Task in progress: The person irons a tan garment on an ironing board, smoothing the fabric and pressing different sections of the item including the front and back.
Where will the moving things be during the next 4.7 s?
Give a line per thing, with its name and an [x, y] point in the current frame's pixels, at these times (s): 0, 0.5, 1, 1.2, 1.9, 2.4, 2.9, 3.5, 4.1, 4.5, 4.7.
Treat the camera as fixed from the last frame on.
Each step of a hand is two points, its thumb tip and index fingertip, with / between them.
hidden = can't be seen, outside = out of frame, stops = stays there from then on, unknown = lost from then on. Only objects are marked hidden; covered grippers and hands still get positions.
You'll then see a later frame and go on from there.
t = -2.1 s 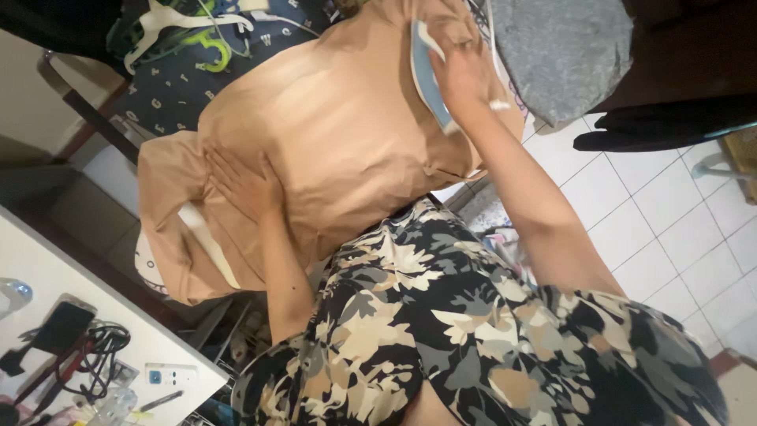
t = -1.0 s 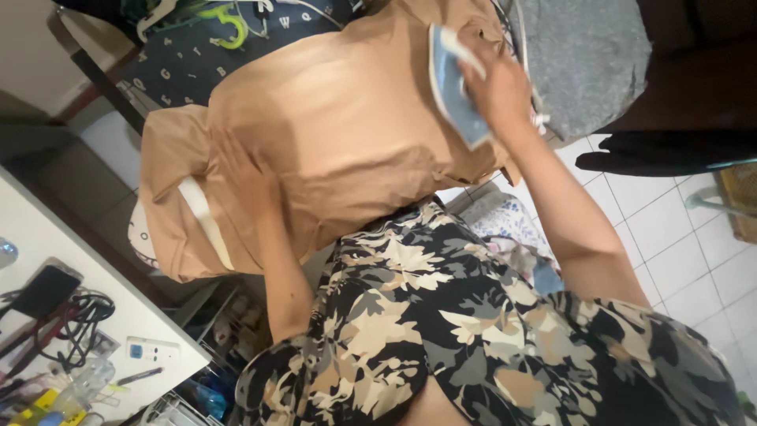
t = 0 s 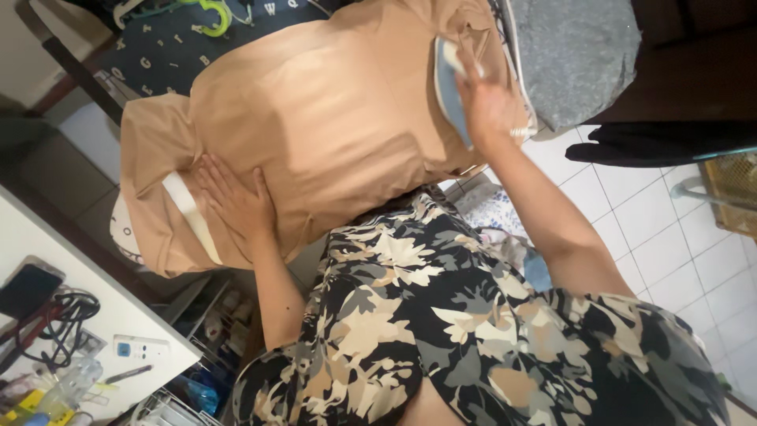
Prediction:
blue and white iron: [461, 92] [396, 121] [402, 163] [383, 147] [311, 130] [285, 144] [262, 156] [281, 191] [309, 219] [286, 221] [308, 225]
tan garment: [325, 128] [325, 128] [325, 128] [325, 128] [325, 128] [325, 128] [326, 127] [332, 133] [347, 132] [353, 129] [354, 134]
left hand: [258, 168]/[211, 156] [254, 171]/[216, 155] [253, 172]/[212, 157] [254, 172]/[212, 158] [237, 174]/[211, 155] [234, 196]/[219, 201] [244, 225]/[239, 227] [246, 235]/[227, 241] [252, 232]/[239, 233] [236, 239]/[235, 232] [198, 258]/[204, 252]
right hand: [458, 81]/[462, 55] [388, 113]/[384, 93] [397, 165]/[389, 148] [381, 136]/[375, 118] [299, 127]/[274, 109] [266, 148]/[244, 137] [238, 157]/[215, 142] [262, 186]/[242, 169] [295, 218]/[279, 204] [283, 226]/[260, 217] [308, 242]/[280, 241]

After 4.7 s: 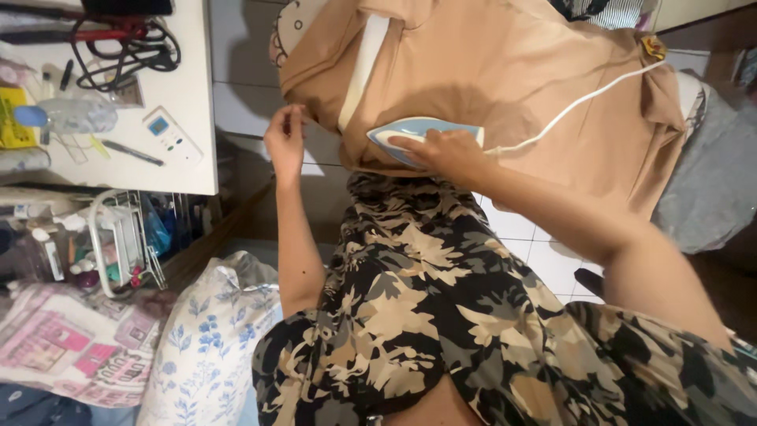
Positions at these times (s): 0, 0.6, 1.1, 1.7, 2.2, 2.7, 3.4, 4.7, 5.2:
blue and white iron: [423, 140] [430, 123] [428, 137] [449, 134] [478, 116] [516, 53] [555, 110] [700, 174] outside
tan garment: [485, 101] [457, 102] [452, 103] [458, 97] [472, 92] [464, 93] [475, 83] [479, 85] [522, 61]
left hand: [296, 107]/[300, 107] [351, 82]/[340, 79] [337, 74]/[337, 76] [332, 73]/[329, 79] [329, 68]/[327, 68] [328, 70]/[326, 72] [322, 67]/[320, 67] [337, 59]/[323, 47] outside
right hand: [410, 155]/[390, 137] [421, 113]/[417, 91] [420, 145]/[405, 127] [439, 135]/[436, 113] [465, 118]/[466, 97] [498, 42]/[501, 21] [550, 104]/[562, 86] [696, 151]/[756, 147] [677, 94]/[664, 91]

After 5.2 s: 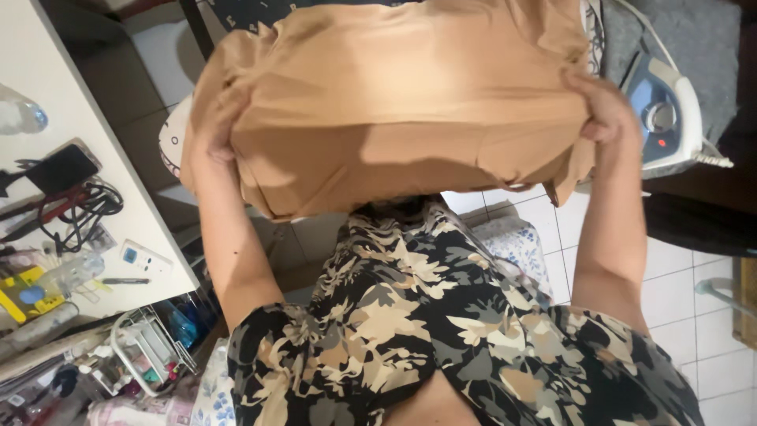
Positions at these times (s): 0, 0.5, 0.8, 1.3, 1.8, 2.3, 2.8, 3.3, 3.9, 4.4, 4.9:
blue and white iron: [662, 116] [662, 116] [662, 116] [662, 116] [660, 116] [550, 74] [541, 99] [537, 96] [488, 136] [473, 132] [557, 81]
tan garment: [390, 106] [393, 82] [388, 97] [398, 108] stops
left hand: [242, 92]/[245, 81] outside/[214, 19] [219, 5]/[207, 31] [349, 113]/[334, 80] [397, 123]/[395, 105] [511, 158]/[500, 150] [452, 108]/[450, 78] [436, 109]/[436, 71] [432, 105]/[427, 66] [428, 72]/[434, 42] [405, 77]/[416, 43]
right hand: [571, 71]/[563, 67] outside outside [480, 83]/[489, 52] [661, 97]/[688, 88] [537, 65]/[542, 32] [529, 83]/[537, 59] [529, 75]/[538, 50] [480, 115]/[486, 94] [466, 122]/[471, 99] [546, 59]/[559, 37]

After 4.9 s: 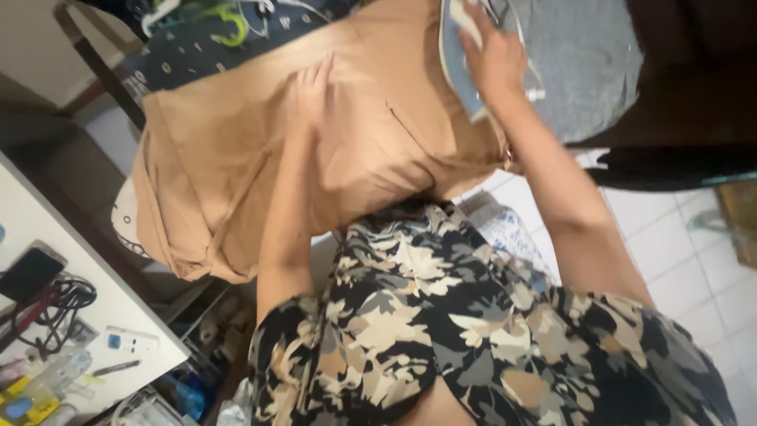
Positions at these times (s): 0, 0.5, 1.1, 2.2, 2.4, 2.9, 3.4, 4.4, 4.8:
blue and white iron: [468, 57] [394, 118] [382, 90] [363, 158] [338, 135] [340, 173] [282, 87] [326, 130] [424, 105]
left hand: [328, 84]/[328, 48] [307, 129]/[279, 98] [279, 122]/[255, 93] [268, 115]/[218, 94] [265, 116]/[220, 95] [263, 116]/[234, 87] [261, 123]/[221, 99] [251, 127]/[218, 102] [243, 128]/[213, 107]
right hand: [459, 34]/[465, 8] [392, 114]/[393, 96] [382, 72]/[386, 52] [366, 144]/[366, 128] [341, 114]/[338, 94] [343, 161]/[335, 142] [283, 68]/[277, 46] [339, 111]/[343, 96] [426, 83]/[435, 76]

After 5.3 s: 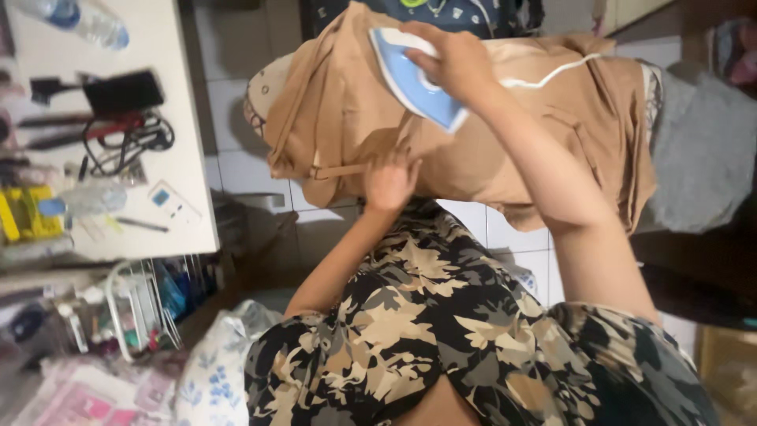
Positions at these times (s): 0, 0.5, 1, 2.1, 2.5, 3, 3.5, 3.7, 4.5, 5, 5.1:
blue and white iron: [419, 76] [361, 85] [363, 122] [412, 47] [420, 152] [388, 142] [370, 132] [375, 121] [467, 142] [537, 161] [548, 155]
tan garment: [455, 124] [444, 117] [454, 117] [458, 134] [455, 131] [459, 127] [465, 126] [472, 128] [449, 142] [453, 135] [450, 128]
left hand: [418, 160]/[406, 139] [362, 139]/[343, 136] [318, 128]/[314, 128] [326, 74]/[321, 78] [320, 72]/[316, 77] [321, 69]/[318, 68] [322, 63]/[321, 62] [327, 62]/[326, 55] [326, 65]/[327, 62] [327, 66]/[326, 60] [321, 67]/[319, 57]
right hand: [411, 58]/[410, 31] [363, 53]/[361, 29] [368, 111]/[368, 97] [435, 44]/[441, 24] [436, 162]/[413, 147] [390, 156]/[373, 136] [361, 140]/[349, 120] [364, 106]/[366, 78] [456, 136]/[460, 115] [518, 146]/[532, 131] [512, 149]/[516, 134]

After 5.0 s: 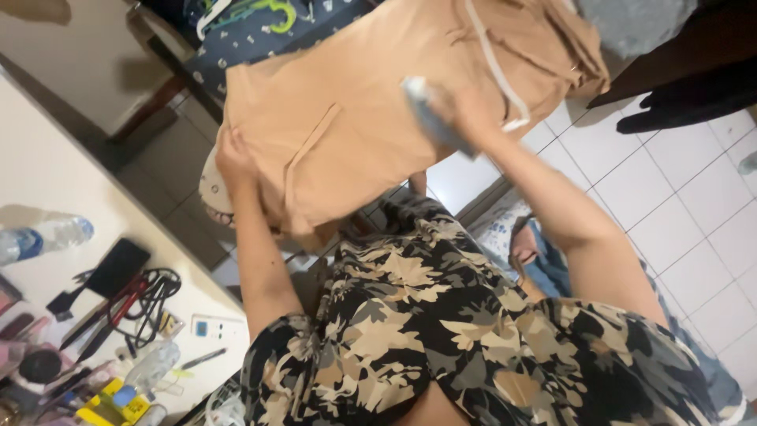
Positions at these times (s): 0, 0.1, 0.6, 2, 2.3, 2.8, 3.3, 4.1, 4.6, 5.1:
blue and white iron: [440, 116] [444, 106] outside outside outside outside [671, 2] [410, 57] [429, 56] [457, 50]
tan garment: [390, 109] [385, 104] [378, 105] [383, 86] [378, 100] stops
left hand: [235, 132]/[232, 126] [231, 135]/[226, 127] [233, 138]/[222, 147] [199, 89]/[162, 97] [390, 146]/[364, 112] [342, 206]/[337, 197] [351, 168]/[340, 161] [375, 129]/[348, 103] [373, 131]/[341, 105] [374, 136]/[339, 111]
right hand: [439, 93]/[443, 71] [434, 101]/[430, 85] outside unknown

